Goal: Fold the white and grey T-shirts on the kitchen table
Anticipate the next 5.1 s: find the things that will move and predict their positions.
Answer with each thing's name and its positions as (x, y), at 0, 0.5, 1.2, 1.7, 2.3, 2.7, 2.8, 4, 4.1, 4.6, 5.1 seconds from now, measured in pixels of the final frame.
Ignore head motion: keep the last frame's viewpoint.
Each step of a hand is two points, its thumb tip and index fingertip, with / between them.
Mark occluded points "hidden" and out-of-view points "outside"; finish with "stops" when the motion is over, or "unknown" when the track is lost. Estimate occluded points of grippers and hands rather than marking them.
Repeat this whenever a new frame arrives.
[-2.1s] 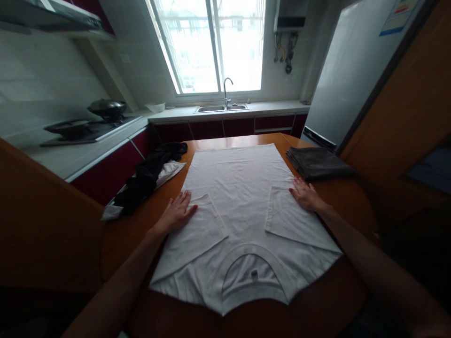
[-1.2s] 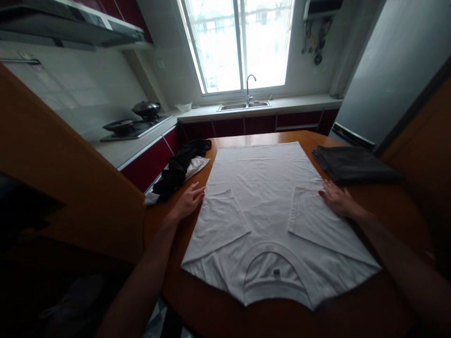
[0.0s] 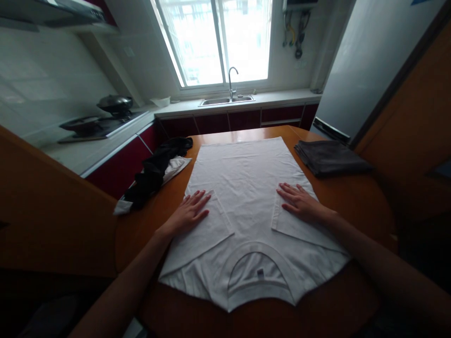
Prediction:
white T-shirt: (248, 207) (249, 206) (249, 212) (249, 212) (251, 212) (250, 213) (251, 213) (248, 193) (249, 194) (247, 191) (246, 176)
right hand: (283, 205)/(276, 190) (280, 232)/(270, 206) (301, 281)/(289, 258) (319, 283)/(308, 265) (342, 269)/(334, 265) (342, 267)/(335, 266) (343, 267)/(336, 266) (310, 206)/(313, 210) (315, 205)/(319, 210) (322, 197)/(321, 199) (301, 162)/(304, 165)

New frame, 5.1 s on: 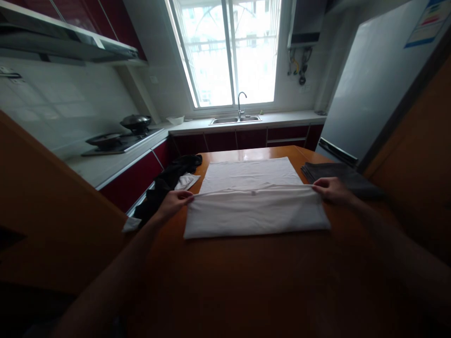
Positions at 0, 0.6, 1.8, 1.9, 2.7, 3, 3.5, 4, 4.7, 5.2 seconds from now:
white T-shirt: (254, 198) (254, 195) (253, 194) (252, 194) (251, 193) (255, 194) (254, 199) (254, 237) stops
left hand: (198, 198)/(195, 197) (203, 192)/(200, 192) (241, 203)/(240, 192) (236, 204)/(236, 191) (190, 234)/(187, 230) (190, 232)/(189, 230) (181, 242)/(188, 239) outside/(161, 316) (186, 238)/(185, 242) (186, 234)/(181, 238)
right hand: (309, 187)/(313, 189) (304, 184)/(306, 187) (262, 198)/(264, 188) (266, 198)/(267, 187) (328, 216)/(329, 218) (328, 227)/(328, 228) (331, 234)/(328, 236) (371, 297)/(355, 290) (314, 219)/(317, 225) (312, 214)/(316, 218)

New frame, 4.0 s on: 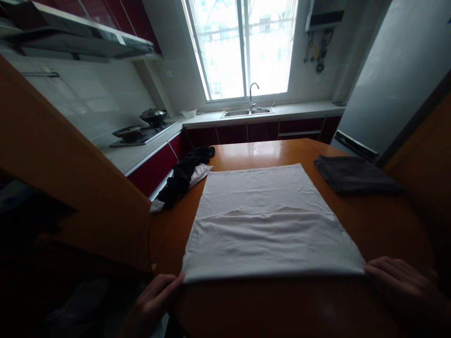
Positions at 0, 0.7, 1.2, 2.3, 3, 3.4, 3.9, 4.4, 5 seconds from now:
left hand: (173, 296)/(186, 278) (203, 220)/(202, 223) (204, 216)/(199, 219) (239, 238)/(241, 217) (185, 267)/(181, 273) (189, 271)/(184, 274) (184, 279)/(179, 280) (188, 264)/(185, 256) (246, 255)/(245, 231)
right hand: (377, 282)/(362, 275) (324, 210)/(327, 216) (323, 204)/(327, 209) (290, 227)/(286, 208) unknown

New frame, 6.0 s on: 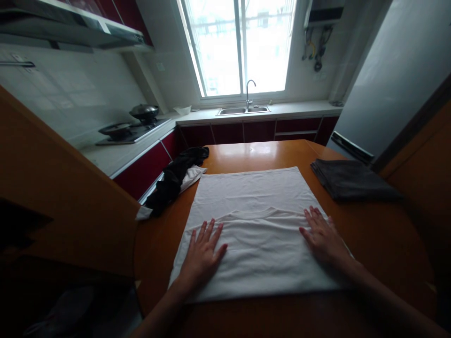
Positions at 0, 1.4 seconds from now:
right hand: (303, 229)/(305, 212) (325, 254)/(315, 233)

